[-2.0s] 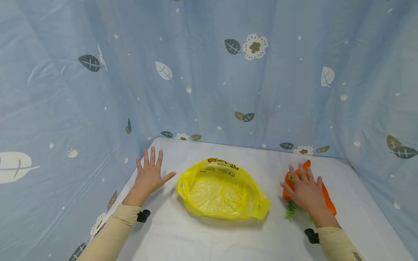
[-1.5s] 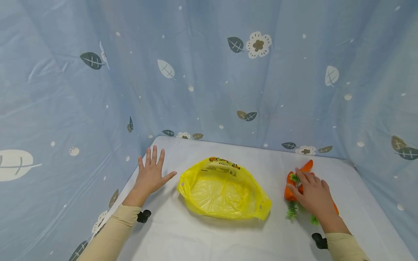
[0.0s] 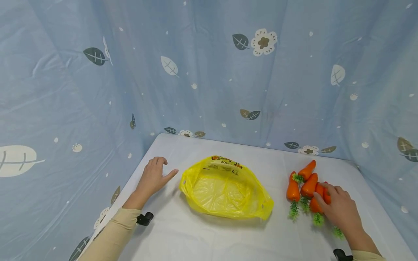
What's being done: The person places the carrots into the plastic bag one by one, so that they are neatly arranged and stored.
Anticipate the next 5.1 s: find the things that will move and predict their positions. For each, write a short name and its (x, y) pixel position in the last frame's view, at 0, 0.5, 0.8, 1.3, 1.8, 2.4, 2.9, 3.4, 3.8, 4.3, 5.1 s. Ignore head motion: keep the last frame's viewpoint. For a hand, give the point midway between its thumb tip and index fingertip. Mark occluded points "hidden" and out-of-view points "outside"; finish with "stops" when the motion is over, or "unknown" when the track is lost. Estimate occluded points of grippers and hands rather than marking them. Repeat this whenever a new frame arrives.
left hand: (169, 170) (175, 174) (178, 176) (183, 177) (185, 177) (186, 180) (189, 181) (191, 183) stops
right hand: (320, 192) (328, 198) (331, 201) (332, 205) (330, 207) (327, 207) (327, 206) (328, 206) (329, 205) (330, 203) (332, 201)

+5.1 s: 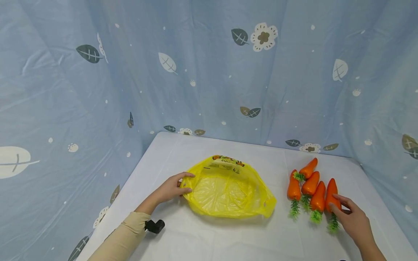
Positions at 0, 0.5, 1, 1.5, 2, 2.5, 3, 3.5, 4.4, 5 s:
orange toy carrot: (332, 198) (331, 196) (328, 194) (323, 193) (319, 193) (315, 191) (310, 190) (304, 189) (296, 190) (290, 190)
right hand: (334, 200) (333, 198) (331, 196) (326, 194) (321, 194) (316, 193) (311, 193) (306, 193) (296, 194) (290, 194)

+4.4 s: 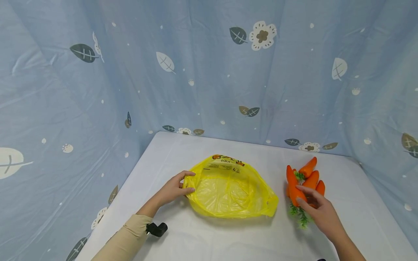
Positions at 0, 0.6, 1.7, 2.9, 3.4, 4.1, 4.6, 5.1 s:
yellow plastic bag: (229, 187) (230, 187) (232, 188) (233, 188) (233, 188) (234, 189) stops
orange toy carrot: (295, 189) (290, 190) (281, 192) (268, 193) (263, 192) (255, 191) (251, 191) (247, 188)
left hand: (193, 184) (194, 184) (196, 184) (197, 185) (198, 186) (200, 187) stops
right hand: (296, 193) (289, 194) (282, 197) (270, 197) (264, 196) (256, 195) (251, 194) (247, 191)

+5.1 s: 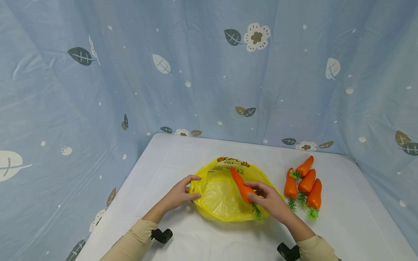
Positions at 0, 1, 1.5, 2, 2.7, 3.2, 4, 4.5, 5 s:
orange toy carrot: (244, 188) (237, 184) (235, 182) (233, 181) (226, 184) (218, 186) (213, 189) stops
right hand: (245, 191) (238, 187) (234, 183) (232, 181) (224, 186) (215, 190) (209, 193) stops

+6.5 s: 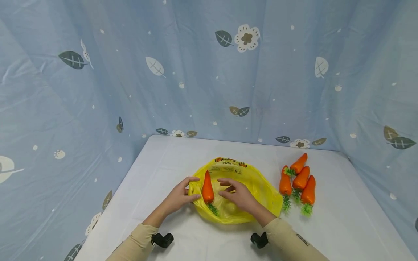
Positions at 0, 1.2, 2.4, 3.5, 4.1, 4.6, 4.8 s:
right hand: (217, 188) (230, 187) (245, 188) (258, 188) (266, 188) (274, 187) (277, 186)

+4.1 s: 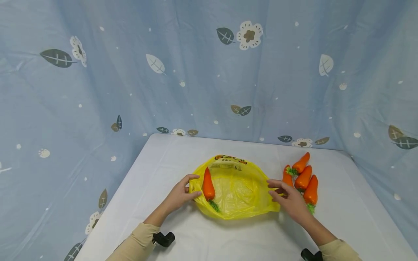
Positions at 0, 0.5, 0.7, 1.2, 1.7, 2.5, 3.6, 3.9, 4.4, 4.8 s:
right hand: (268, 188) (276, 187) (279, 186) (290, 185) (299, 184) (312, 188) (309, 193) (314, 194) (318, 196) (319, 196)

